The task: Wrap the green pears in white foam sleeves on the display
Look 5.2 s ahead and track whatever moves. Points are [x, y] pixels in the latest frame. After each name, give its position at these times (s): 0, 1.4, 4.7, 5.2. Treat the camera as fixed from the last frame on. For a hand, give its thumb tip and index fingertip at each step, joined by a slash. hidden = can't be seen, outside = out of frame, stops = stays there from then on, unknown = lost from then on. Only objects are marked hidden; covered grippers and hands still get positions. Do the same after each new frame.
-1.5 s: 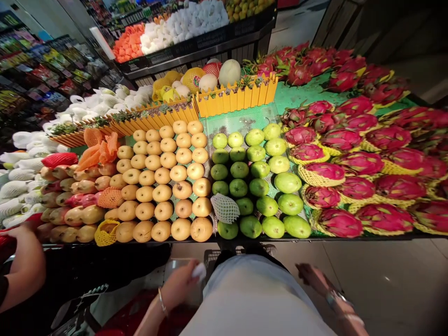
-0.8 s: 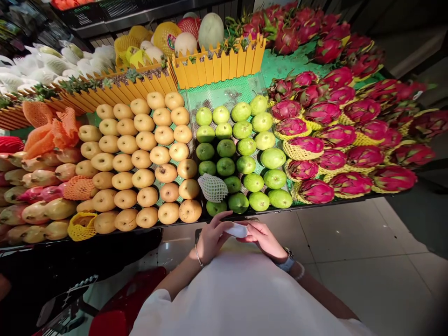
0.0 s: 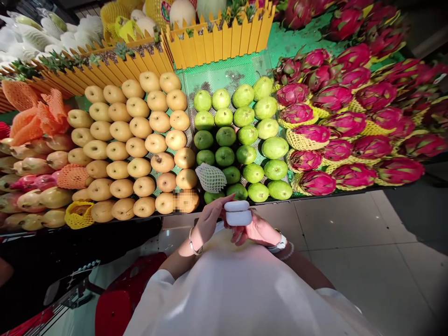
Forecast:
white earbud case: [238, 214] [248, 210] [245, 226] [238, 228]
left hand: [223, 203]/[236, 196] [237, 200]/[243, 184] unknown
right hand: [250, 213]/[230, 219] [253, 219]/[238, 202] [246, 216]/[243, 222] [239, 214]/[238, 221]

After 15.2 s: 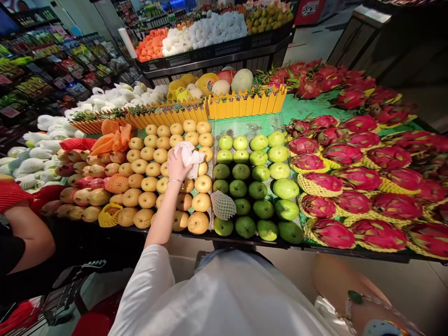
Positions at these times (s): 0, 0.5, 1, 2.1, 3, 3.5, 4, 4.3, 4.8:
stack of white foam sleeves: [188, 157] [177, 158] stops
white foam sleeve: hidden [200, 168] [202, 173] [207, 236] [218, 234] [228, 240] [227, 225] [218, 230] [189, 227]
left hand: [191, 165]/[180, 148] [178, 166]/[172, 157] [191, 179]/[195, 175] [200, 228]/[197, 229] [200, 239]/[207, 231] [217, 239]/[217, 246] [224, 243]/[217, 235] [206, 233]/[205, 231] [183, 220]/[184, 224]

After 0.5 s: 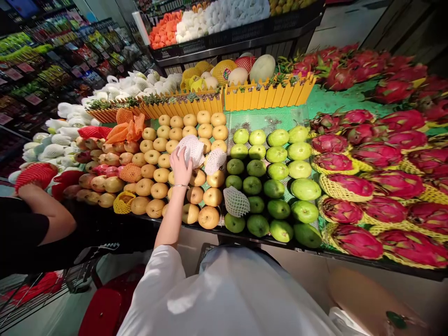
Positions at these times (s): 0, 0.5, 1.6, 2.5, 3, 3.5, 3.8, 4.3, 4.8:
white foam sleeve: [214, 161] [216, 167] [219, 231] [230, 230] [241, 237] [241, 222] [233, 227] [202, 221] [192, 220]
left hand: [192, 159]/[185, 149] [204, 172]/[209, 169] [212, 222]/[209, 223] [212, 233]/[218, 226] [230, 235]/[229, 242] [237, 240]/[231, 231] [219, 228]/[217, 226] [195, 213]/[196, 217] [186, 208]/[190, 210]

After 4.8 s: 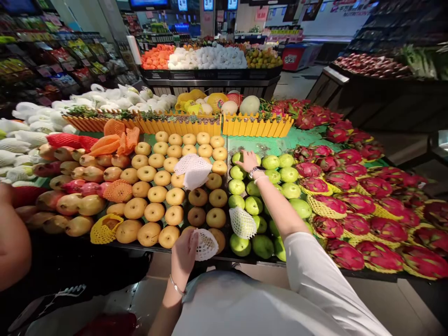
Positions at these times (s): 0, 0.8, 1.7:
white foam sleeve: [204, 245] [215, 205] hidden
green pear: [238, 159] hidden [266, 226]
left hand: [196, 231]/[199, 233] [209, 199]/[208, 197] unknown

